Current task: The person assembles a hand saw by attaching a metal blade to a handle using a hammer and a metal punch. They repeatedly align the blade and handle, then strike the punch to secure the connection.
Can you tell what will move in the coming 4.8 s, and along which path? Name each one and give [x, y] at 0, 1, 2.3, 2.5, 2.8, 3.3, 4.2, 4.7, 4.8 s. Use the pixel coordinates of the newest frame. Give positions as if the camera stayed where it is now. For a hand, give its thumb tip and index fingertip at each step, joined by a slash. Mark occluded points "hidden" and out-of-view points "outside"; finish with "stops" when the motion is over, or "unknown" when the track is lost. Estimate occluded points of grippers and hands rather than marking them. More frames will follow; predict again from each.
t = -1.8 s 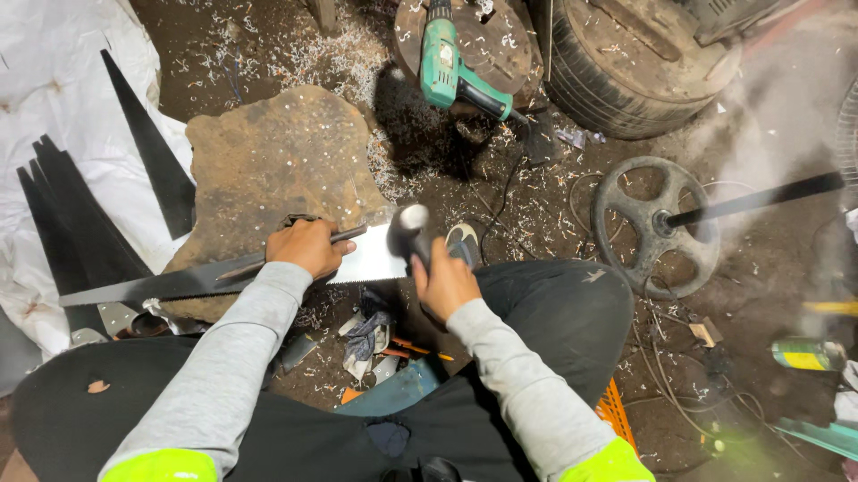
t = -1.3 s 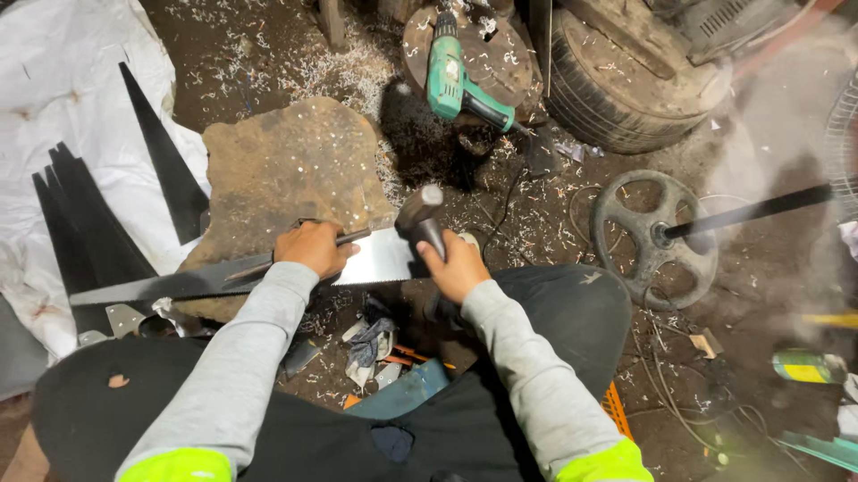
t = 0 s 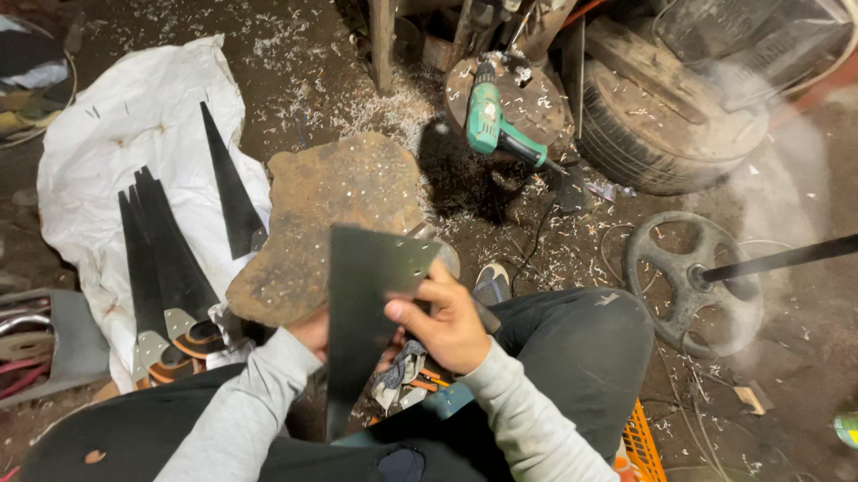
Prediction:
steel saw blade with three holes: [362, 311] [468, 201] [507, 198] [516, 161] [516, 119] [454, 190] [493, 255] [485, 269] [485, 266]
orange and grey saw handle: [384, 406] [384, 406] hidden hidden [330, 251] [295, 238] [313, 235] [332, 233] [333, 230]
left hand: [377, 301]/[388, 327] [396, 357]/[378, 342] [411, 351]/[409, 343] [404, 343]/[404, 331] [331, 244]/[336, 224] [303, 205]/[301, 177] [323, 205]/[337, 178] [335, 206]/[346, 181] [336, 206]/[345, 181]
right hand: [395, 313]/[392, 293] [470, 206]/[447, 197] [525, 179]/[486, 187] [542, 138]/[503, 144] [559, 85]/[502, 71] [438, 164]/[460, 137] [400, 240]/[442, 235] [401, 244]/[440, 246] [402, 245]/[439, 246]

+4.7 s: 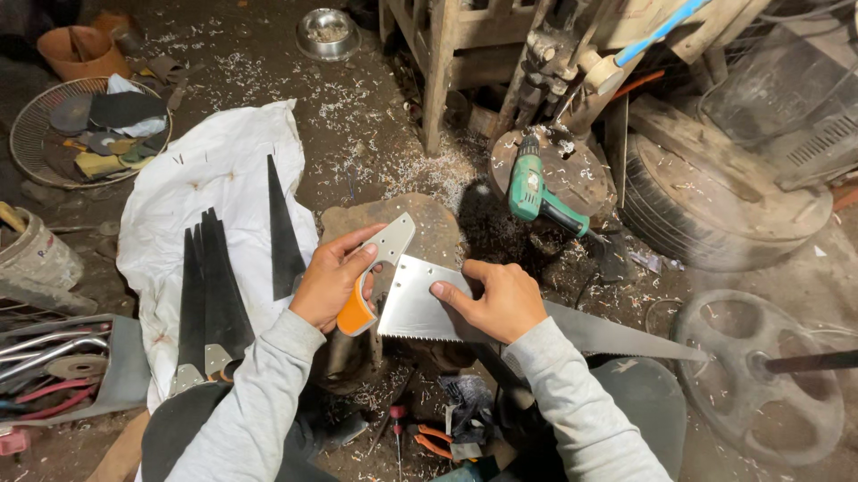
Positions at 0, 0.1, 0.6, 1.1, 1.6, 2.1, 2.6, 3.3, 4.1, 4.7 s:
steel saw blade with three holes: [516, 317] [517, 315] [519, 316] [536, 307] [537, 313] [546, 318] [544, 318] [551, 313] [557, 307] [556, 303]
orange and grey saw handle: [370, 273] [371, 270] [373, 273] [386, 298] [388, 317] [394, 328] [395, 319] [400, 313] stops
left hand: [374, 249]/[386, 227] [375, 250]/[385, 227] [380, 255]/[391, 233] [405, 295]/[423, 265] [411, 323]/[428, 284] [411, 339]/[424, 299] [409, 333]/[426, 292] [411, 331]/[425, 287] stops
right hand: [434, 288]/[472, 292] [435, 289]/[470, 293] [436, 293]/[466, 290] [451, 297]/[488, 291] [452, 308]/[492, 301] [459, 320]/[500, 308] [459, 316]/[502, 307] [463, 306]/[519, 302] [472, 297]/[514, 297] [472, 295]/[516, 295]

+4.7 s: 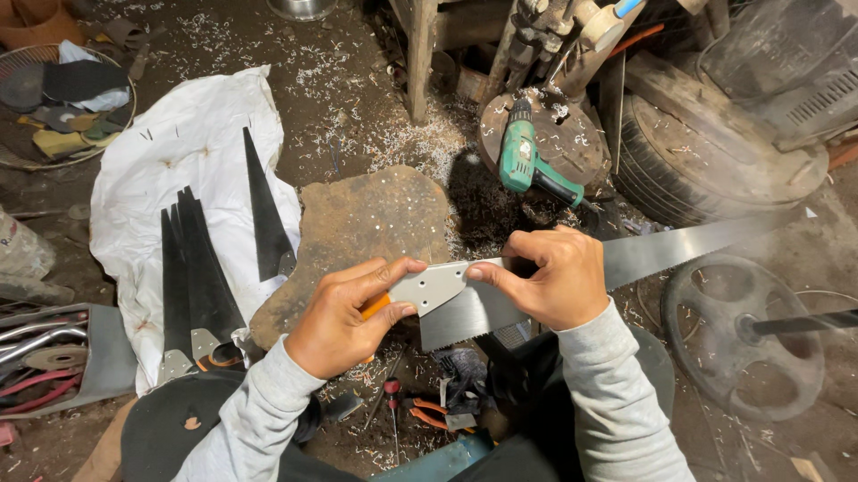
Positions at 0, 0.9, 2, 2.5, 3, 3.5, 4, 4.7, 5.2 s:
steel saw blade with three holes: [556, 278] [559, 282] [565, 280] [566, 280] [563, 280] [568, 288] [549, 305] stops
orange and grey saw handle: [395, 296] [397, 300] [399, 299] [401, 303] [399, 303] [245, 248] [382, 325] stops
left hand: [410, 310]/[419, 258] [414, 317]/[425, 265] [417, 314]/[430, 265] [422, 319]/[432, 269] [416, 318]/[428, 269] [267, 245]/[267, 207] [411, 347]/[406, 334] [415, 352]/[410, 336] [410, 348]/[405, 335]
right hand: [468, 272]/[514, 270] [469, 281]/[515, 275] [471, 279]/[519, 272] [472, 283]/[513, 270] [469, 282]/[512, 274] [498, 266]/[537, 266] [486, 290]/[532, 287] [484, 287]/[522, 281] [480, 286]/[524, 284]

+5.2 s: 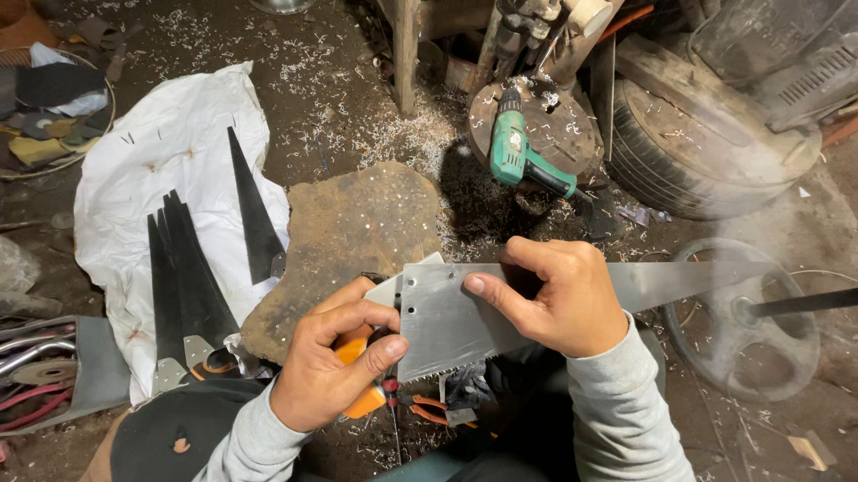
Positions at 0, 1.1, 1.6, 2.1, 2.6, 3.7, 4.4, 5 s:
orange and grey saw handle: [373, 325] [351, 293] [363, 303] [369, 323] [365, 319] [365, 321] [376, 307] [387, 320]
left hand: [403, 348]/[398, 335] [348, 276]/[360, 242] [371, 303]/[387, 265] [381, 326]/[401, 284] [378, 320]/[402, 284] [378, 319]/[393, 283] [391, 317]/[393, 268] [395, 328]/[409, 284]
right hand: [472, 282]/[518, 278] [452, 281]/[493, 277] [451, 289]/[501, 282] [452, 299]/[504, 285] [451, 295]/[506, 290] [452, 286]/[501, 288] [452, 283]/[494, 281] [458, 300]/[501, 292]

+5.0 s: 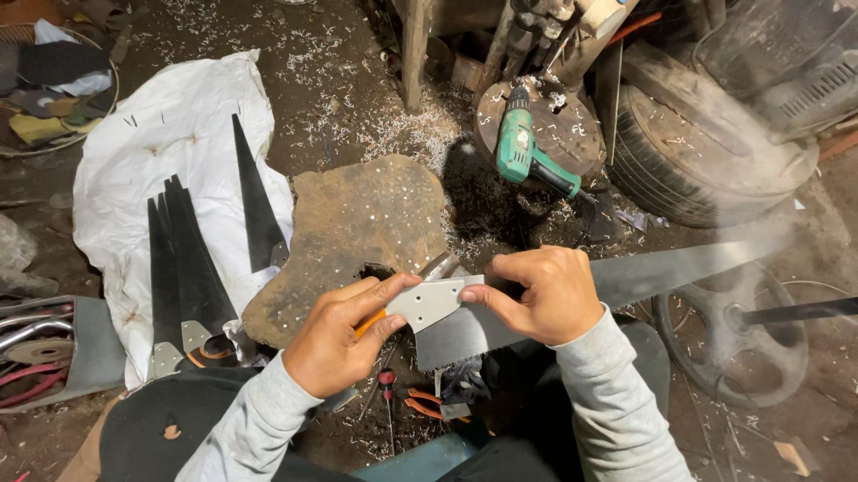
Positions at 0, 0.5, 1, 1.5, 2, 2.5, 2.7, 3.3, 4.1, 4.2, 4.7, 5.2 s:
steel saw blade with three holes: [556, 295] [558, 299] [560, 297] [561, 298] [559, 296] [559, 294] [558, 296] [563, 294] [563, 298] [564, 299] [571, 303] [572, 303]
left hand: [400, 321]/[415, 277] [401, 322]/[414, 278] [403, 326]/[416, 277] [402, 325]/[417, 280] [402, 323]/[419, 277] [401, 332]/[422, 286] [405, 323]/[421, 278] [410, 326]/[422, 279] [404, 333]/[420, 283] [405, 332]/[421, 284] [410, 335]/[425, 282] [414, 337]/[426, 287]
right hand: [463, 295]/[506, 289] [465, 295]/[505, 291] [466, 295]/[517, 296] [470, 296]/[515, 294] [466, 296]/[507, 287] [468, 300]/[507, 293] [465, 295]/[506, 284] [474, 294]/[520, 288] [473, 301]/[525, 295] [474, 301]/[525, 295] [479, 301]/[529, 300] [478, 302]/[533, 300]

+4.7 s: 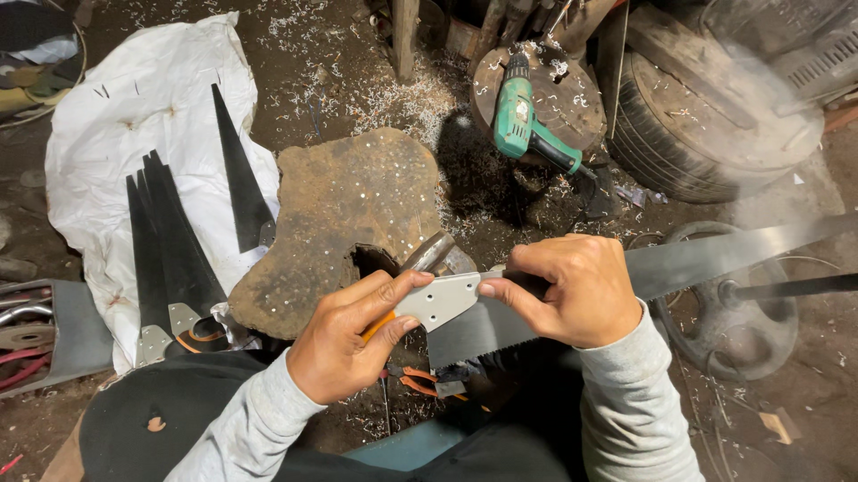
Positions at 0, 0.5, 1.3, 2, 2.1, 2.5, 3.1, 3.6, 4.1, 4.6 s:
steel saw blade with three holes: [574, 287] [574, 287] [584, 295] [586, 159] [556, 149] [402, 204] [353, 281] [364, 295] [365, 312] [365, 312]
hammer with dark handle: [454, 281] [454, 281] [454, 281] [454, 281] [454, 281] [454, 281] [500, 241] [470, 263] [460, 270] [456, 286]
orange and grey saw handle: [399, 311] [400, 309] [243, 246] [272, 263] stops
left hand: [408, 323]/[425, 268] [413, 324]/[425, 273] [265, 245]/[257, 203] [370, 269]/[331, 205] [460, 317]/[400, 205] [411, 278]/[342, 190] [354, 319]/[343, 247] [374, 328]/[370, 261] [421, 368]/[419, 350] [397, 354]/[390, 349]
right hand: [482, 288]/[534, 286] [481, 288]/[538, 286] [501, 276]/[539, 274] [635, 120]/[632, 133] [615, 95]/[612, 115] [460, 229]/[454, 224] [481, 265]/[485, 266] [467, 289]/[480, 280] [458, 295]/[472, 279] [458, 307]/[470, 298]

